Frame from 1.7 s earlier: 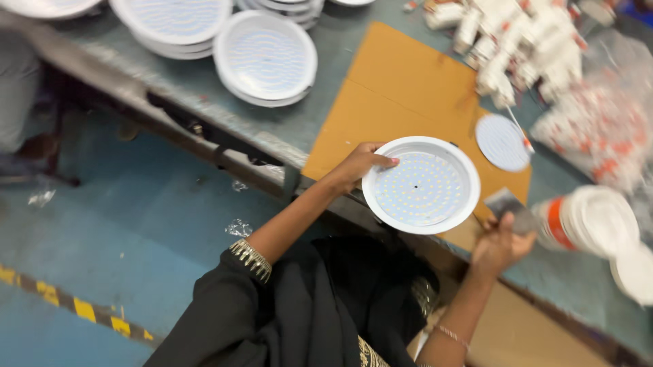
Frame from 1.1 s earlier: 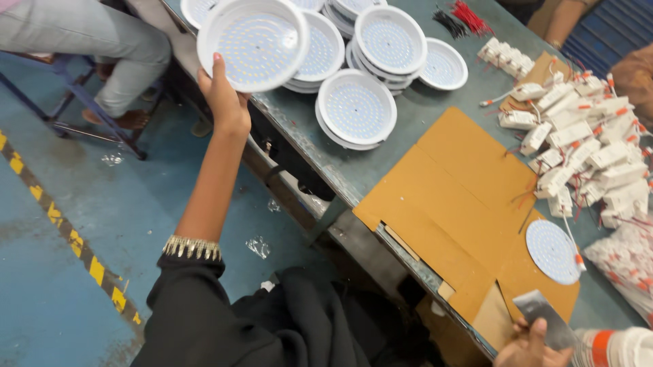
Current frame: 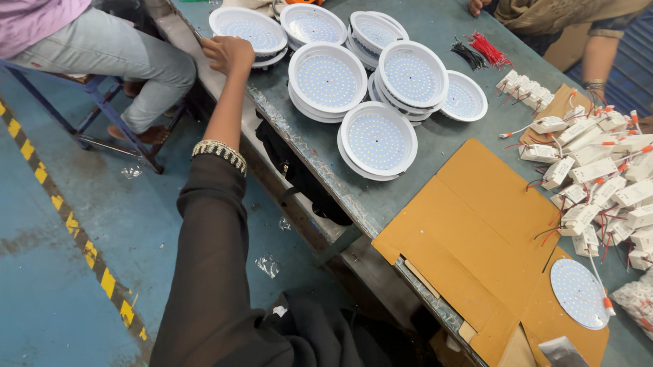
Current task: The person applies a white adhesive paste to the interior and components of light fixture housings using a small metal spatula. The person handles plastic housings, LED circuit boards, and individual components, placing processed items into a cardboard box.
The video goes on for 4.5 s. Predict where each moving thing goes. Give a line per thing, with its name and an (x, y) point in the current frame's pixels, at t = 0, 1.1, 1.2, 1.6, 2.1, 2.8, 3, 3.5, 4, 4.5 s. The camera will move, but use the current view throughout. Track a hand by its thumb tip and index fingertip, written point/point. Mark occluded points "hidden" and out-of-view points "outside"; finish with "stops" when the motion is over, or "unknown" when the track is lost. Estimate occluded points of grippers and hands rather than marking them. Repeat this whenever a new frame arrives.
small flat metal spatula: (564, 355) (477, 298) (473, 296) (439, 249) (427, 226) (427, 227) (428, 234) (440, 262) (451, 258) (463, 255)
empty white round housing with grey interior: hidden hidden hidden outside outside outside outside outside (527, 334) (530, 331)
left hand: (236, 26)/(202, 32) (450, 292)/(453, 289) (452, 298)/(451, 298) (423, 257)/(417, 262) (418, 227)/(407, 231) (413, 237)/(404, 241) (415, 243)/(408, 246) (426, 267)/(429, 270) (447, 262)/(446, 265) (446, 266)/(450, 268)
right hand: (559, 336)/(552, 333) (474, 327)/(469, 319) (463, 316)/(457, 314) (438, 271)/(421, 261) outside outside outside outside (497, 363)/(499, 352) outside

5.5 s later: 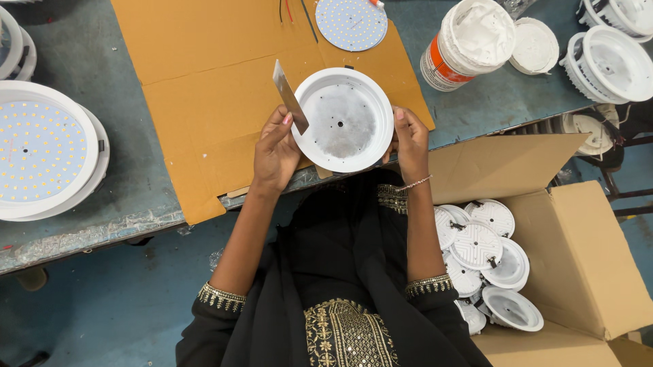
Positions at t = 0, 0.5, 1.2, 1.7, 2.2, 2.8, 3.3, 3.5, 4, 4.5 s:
small flat metal spatula: (291, 97) (303, 99) (356, 105) (535, 34) (505, 28) (477, 29) (488, 29) (501, 28) (526, 6) (363, 73)
empty white round housing with grey interior: (342, 120) (340, 122) (341, 121) (341, 122) (321, 116) (325, 117) (324, 117) (323, 119) (312, 84) (310, 84)
left hand: (287, 117)/(295, 115) (298, 118)/(304, 119) (305, 117)/(306, 96) (318, 87)/(318, 95) (305, 82)/(306, 93) (311, 82)/(312, 93) (312, 77)/(318, 88) (311, 73)/(318, 84) (294, 50)/(304, 52) (301, 42)/(314, 37)
right hand: (402, 110)/(381, 111) (398, 109)/(399, 97) (360, 123)/(358, 115) (539, 37)/(549, 35) (508, 25)/(508, 19) (478, 18)/(481, 18) (493, 24)/(499, 12) (508, 27)/(517, 12) (534, 5)/outside (362, 82)/(363, 60)

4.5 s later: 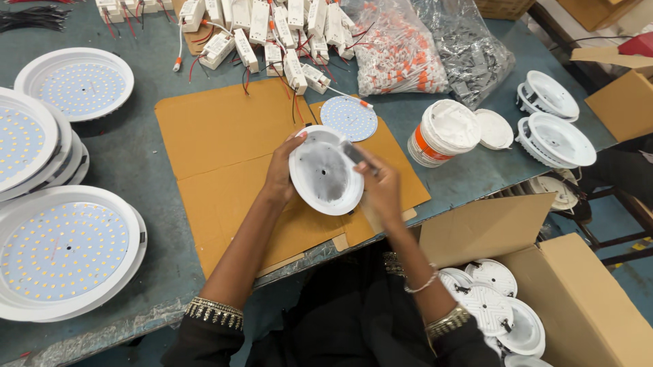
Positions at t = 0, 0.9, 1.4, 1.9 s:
small flat metal spatula: (357, 156) (365, 163) (356, 151) (336, 178)
empty white round housing with grey interior: (325, 170) (338, 174) stops
left hand: (303, 135)/(312, 130) (325, 143)/(332, 127) (333, 145)/(338, 128) (327, 140)/(335, 125)
right hand: (357, 163)/(355, 146) (366, 161)/(369, 170) (351, 154)/(352, 152) (343, 187)/(326, 167)

